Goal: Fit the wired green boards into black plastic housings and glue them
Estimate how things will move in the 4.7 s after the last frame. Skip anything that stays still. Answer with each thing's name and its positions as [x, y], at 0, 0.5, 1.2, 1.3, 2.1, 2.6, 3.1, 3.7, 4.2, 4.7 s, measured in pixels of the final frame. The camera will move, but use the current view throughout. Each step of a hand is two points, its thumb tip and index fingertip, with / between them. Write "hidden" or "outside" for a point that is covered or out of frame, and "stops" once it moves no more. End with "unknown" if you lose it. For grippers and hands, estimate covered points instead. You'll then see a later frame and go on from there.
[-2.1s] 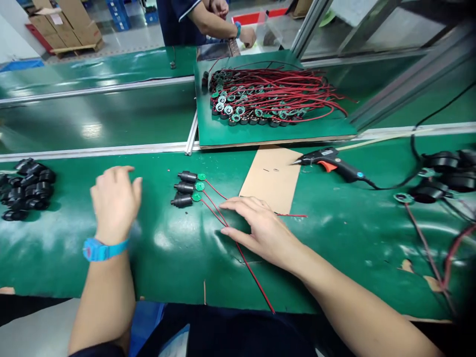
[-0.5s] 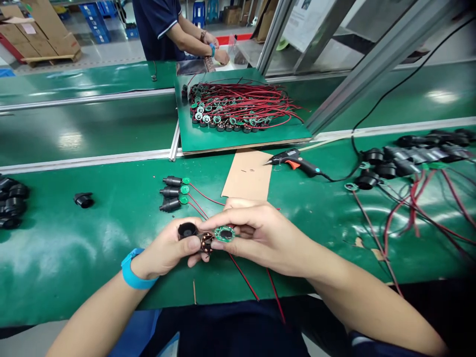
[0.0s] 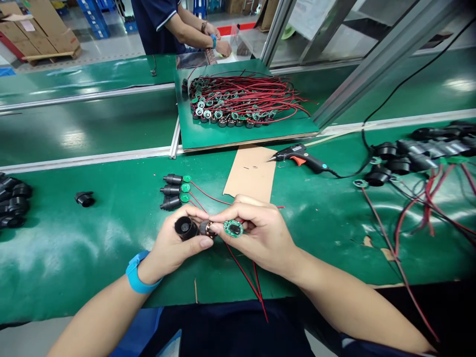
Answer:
black plastic housing: [185, 228] [199, 233] [210, 240] [211, 241] [210, 238] [208, 247] [167, 208] stops
green board with coil and red wire: [233, 228] [235, 222] [227, 226] [226, 228] [218, 224] [220, 244] [182, 203] stops
black plastic housing: [85, 199] [85, 199] [85, 199] [85, 199] [85, 199] [85, 199] [85, 199] [123, 200] [161, 201] [166, 204]
green board with coil and red wire: hidden hidden hidden hidden hidden hidden hidden hidden [226, 127] [213, 135]
left hand: [214, 240]/[208, 220] [221, 245]/[207, 230] [222, 257]/[228, 235] [221, 257]/[228, 239] [210, 250]/[222, 230] [211, 261]/[220, 245] [136, 186]/[128, 183] unknown
right hand: [212, 227]/[211, 223] [215, 223]/[217, 220] [223, 231]/[213, 226] [222, 230]/[213, 229] [218, 234]/[206, 222] [212, 253]/[203, 230] [209, 220]/[205, 206] [239, 126]/[236, 122] [215, 141]/[215, 138] [205, 142]/[205, 135]

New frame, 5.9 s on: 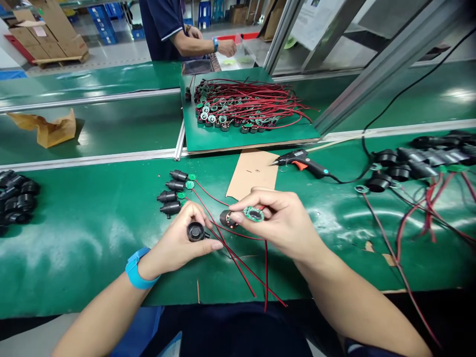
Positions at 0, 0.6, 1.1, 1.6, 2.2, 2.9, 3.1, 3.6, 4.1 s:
black plastic housing: [196, 232] [203, 235] [208, 231] [209, 231] [201, 244] [174, 218] [178, 204] [180, 208] [180, 208]
green board with coil and red wire: [254, 213] [233, 221] [228, 213] [223, 217] [218, 228] [191, 213] [192, 201] stops
left hand: [222, 248]/[201, 228] [226, 249]/[214, 230] [224, 247]/[223, 224] [220, 247]/[221, 224] [212, 248]/[216, 231] [182, 228]/[177, 215] [185, 218]/[184, 200] [35, 192]/[8, 195] [102, 199]/[96, 186]
right hand: [228, 219]/[226, 214] [214, 230]/[214, 225] [227, 217]/[219, 213] [224, 227]/[213, 216] [209, 246]/[200, 227] [209, 243]/[204, 238] [214, 221]/[206, 217] [212, 226]/[205, 218] [250, 142]/[244, 138]

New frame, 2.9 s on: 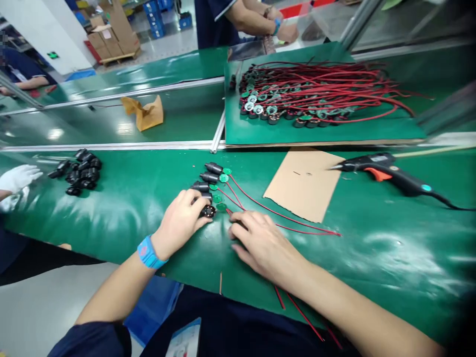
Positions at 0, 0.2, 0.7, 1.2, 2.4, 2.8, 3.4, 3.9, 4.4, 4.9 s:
black plastic housing: [204, 208] [209, 196] [210, 200] stops
green board with coil and red wire: [221, 207] [224, 196] stops
black plastic housing: hidden hidden hidden [138, 177] [218, 219] [221, 222] [226, 226] [248, 239] [248, 248] [248, 247]
green board with coil and red wire: hidden hidden hidden hidden [262, 227] [271, 222] [268, 233] [296, 231] [271, 243] [266, 235]
left hand: [210, 220]/[207, 206] [214, 210]/[215, 192] [98, 167]/[82, 167] [143, 180]/[139, 168] [249, 233]/[244, 214] unknown
right hand: [236, 241]/[232, 235] [244, 220]/[237, 215] [243, 224]/[237, 215] [305, 138]/[297, 132] [261, 241]/[256, 223] [261, 238]/[259, 230] [263, 229]/[258, 227] [282, 230]/[279, 228] [260, 246]/[253, 239] [263, 238]/[250, 227]

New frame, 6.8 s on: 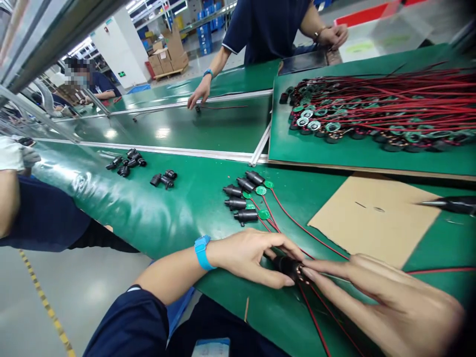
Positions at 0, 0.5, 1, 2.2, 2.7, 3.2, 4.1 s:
black plastic housing: [285, 266] [277, 266] [285, 264] [251, 252] [243, 229] stops
green board with coil and red wire: [305, 269] [301, 267] [299, 255] [278, 250] [262, 228] stops
black plastic housing: hidden hidden hidden hidden hidden [193, 180] [278, 239]
green board with coil and red wire: hidden hidden hidden hidden hidden [411, 141] [326, 255]
left hand: [296, 290]/[307, 264] [300, 308]/[304, 279] [293, 288]/[303, 268] [264, 267]/[265, 250] [169, 182]/[172, 178] [198, 184]/[192, 175] [297, 253]/[289, 236]

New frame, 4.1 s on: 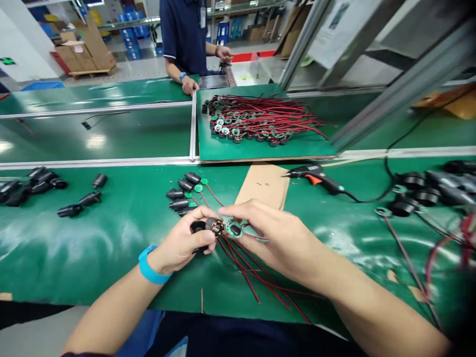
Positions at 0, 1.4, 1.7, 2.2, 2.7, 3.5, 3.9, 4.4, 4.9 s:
black plastic housing: [199, 229] [238, 233] [235, 231] [225, 246] [226, 247] [209, 254] [197, 240] stops
green board with coil and red wire: [234, 228] [246, 235] [248, 230] [224, 241] [231, 244] [218, 243] [203, 234] stops
left hand: [216, 235]/[215, 222] [231, 249]/[241, 226] [228, 249]/[236, 227] [220, 258]/[226, 246] [214, 256]/[224, 245] [212, 267]/[211, 247] [142, 201]/[131, 192] [109, 202]/[93, 201] [97, 178]/[104, 186]
right hand: [237, 231]/[219, 214] [238, 232]/[237, 234] [248, 233]/[243, 240] [236, 248]/[221, 236] [226, 257]/[213, 235] [219, 256]/[215, 229] [236, 224]/[232, 213] [258, 144]/[254, 142] [226, 157]/[226, 154]

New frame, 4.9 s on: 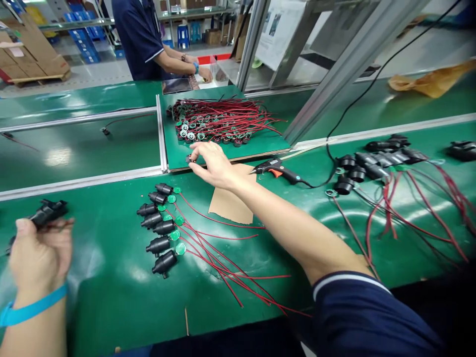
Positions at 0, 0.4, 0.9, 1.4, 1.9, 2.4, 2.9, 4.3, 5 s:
black plastic housing: [41, 218] [164, 255] [179, 261] [181, 261] [185, 251] [184, 262] [196, 262] [197, 264] [189, 261]
green board with coil and red wire: [195, 157] [185, 225] [220, 245] [220, 253] [230, 227] [219, 254] [214, 253] [213, 256] [208, 253]
left hand: [37, 214]/[51, 220] [172, 234]/[183, 226] [200, 269]/[199, 249] [203, 256]/[206, 241] [201, 262]/[185, 237] [211, 280]/[206, 256] [209, 280]/[214, 251] [203, 275]/[210, 250] [197, 268]/[184, 231]
right hand: [191, 164]/[192, 161] [186, 234]/[178, 231] [201, 252]/[196, 244] [206, 251]/[201, 246] [214, 230]/[212, 226] [208, 261]/[202, 255] [212, 256]/[197, 253] [199, 274]/[200, 247] [200, 273]/[195, 253]

